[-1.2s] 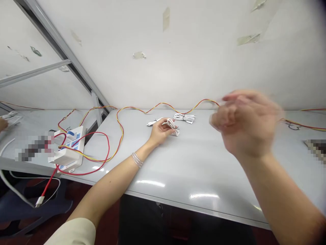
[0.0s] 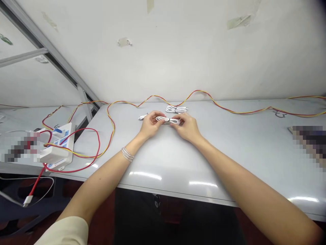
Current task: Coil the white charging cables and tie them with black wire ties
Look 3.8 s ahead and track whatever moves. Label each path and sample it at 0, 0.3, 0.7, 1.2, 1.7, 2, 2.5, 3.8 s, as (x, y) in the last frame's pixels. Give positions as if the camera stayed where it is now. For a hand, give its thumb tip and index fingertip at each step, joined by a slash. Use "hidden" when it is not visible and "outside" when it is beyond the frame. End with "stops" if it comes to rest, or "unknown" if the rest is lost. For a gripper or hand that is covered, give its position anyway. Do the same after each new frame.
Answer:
coiled white charging cable: (168, 120) (169, 120) (168, 120) (174, 117) (174, 116) (175, 115) stops
coiled white charging cable: (144, 116) (144, 116) (144, 116) (151, 114) (160, 113) (163, 115) (167, 120) (167, 121)
black wire tie: hidden hidden hidden (149, 115) (157, 115) (163, 116) (167, 120) (167, 122)
left hand: (167, 120)/(164, 116) (168, 120)/(165, 117) (168, 120)/(166, 118) (149, 120)/(150, 112) (160, 115)/(159, 114) (165, 116)/(164, 113) (170, 122)/(170, 118) (170, 123)/(168, 114)
right hand: (171, 124)/(172, 119) (172, 124)/(173, 120) (172, 122)/(172, 119) (177, 120)/(179, 113) (178, 119)/(181, 115) (174, 119)/(175, 114) (171, 121)/(169, 121) (169, 122)/(170, 123)

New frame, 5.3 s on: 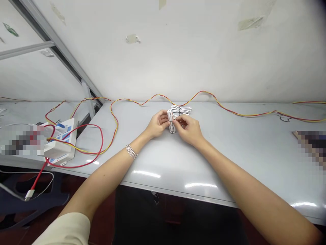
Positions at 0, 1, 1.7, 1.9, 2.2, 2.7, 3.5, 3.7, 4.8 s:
left hand: (175, 124)/(170, 115) (175, 121)/(170, 114) (175, 122)/(170, 114) (175, 121)/(169, 114) (174, 118)/(168, 114) (169, 112)/(165, 113) (170, 117)/(168, 115) (172, 123)/(172, 119) (174, 120)/(171, 119)
right hand: (173, 121)/(174, 123) (173, 123)/(174, 123) (172, 125)/(174, 123) (173, 125)/(174, 123) (173, 123)/(174, 121) (172, 122)/(172, 119) (175, 120)/(175, 117) (175, 119)/(177, 114) (175, 121)/(174, 111)

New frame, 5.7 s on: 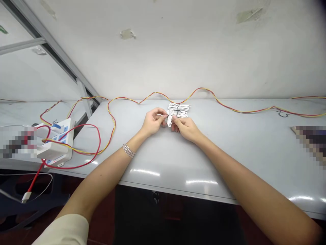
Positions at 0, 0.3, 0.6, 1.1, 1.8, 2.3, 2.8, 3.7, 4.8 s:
black wire tie: (169, 116) (168, 116) (168, 117) (166, 116) (162, 111) (158, 112) hidden hidden hidden
left hand: (171, 116)/(166, 116) (169, 115)/(165, 115) (172, 119)/(168, 117) (169, 116)/(163, 112) (162, 110)/(155, 109) (154, 111)/(152, 108) (170, 115)/(167, 117) (165, 113)/(165, 113) (160, 119)/(161, 110)
right hand: (172, 116)/(173, 130) (174, 116)/(175, 128) (172, 116)/(169, 118) (172, 117)/(177, 131) (172, 123)/(175, 127) (173, 118)/(177, 125) (172, 117)/(173, 115) (171, 122)/(169, 114) (176, 121)/(171, 107)

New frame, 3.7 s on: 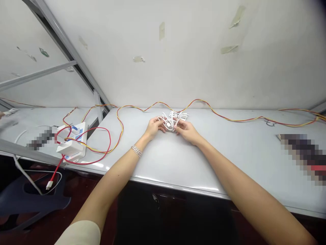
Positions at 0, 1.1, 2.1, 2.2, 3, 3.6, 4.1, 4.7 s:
coiled white charging cable: (170, 122) (166, 125) (171, 130) (170, 131) (173, 133) (173, 133) (173, 136) (175, 123)
left hand: (166, 120)/(166, 120) (162, 125)/(163, 117) (163, 126)/(169, 123) (163, 127)/(169, 126) (167, 131)/(172, 132) (169, 130)/(172, 133) (168, 134)/(172, 136) (171, 124)/(169, 125)
right hand: (171, 128)/(170, 121) (175, 126)/(172, 115) (180, 132)/(172, 124) (179, 133)/(172, 126) (180, 131)/(172, 130) (179, 132)/(173, 130) (172, 131)/(169, 129) (174, 125)/(175, 129)

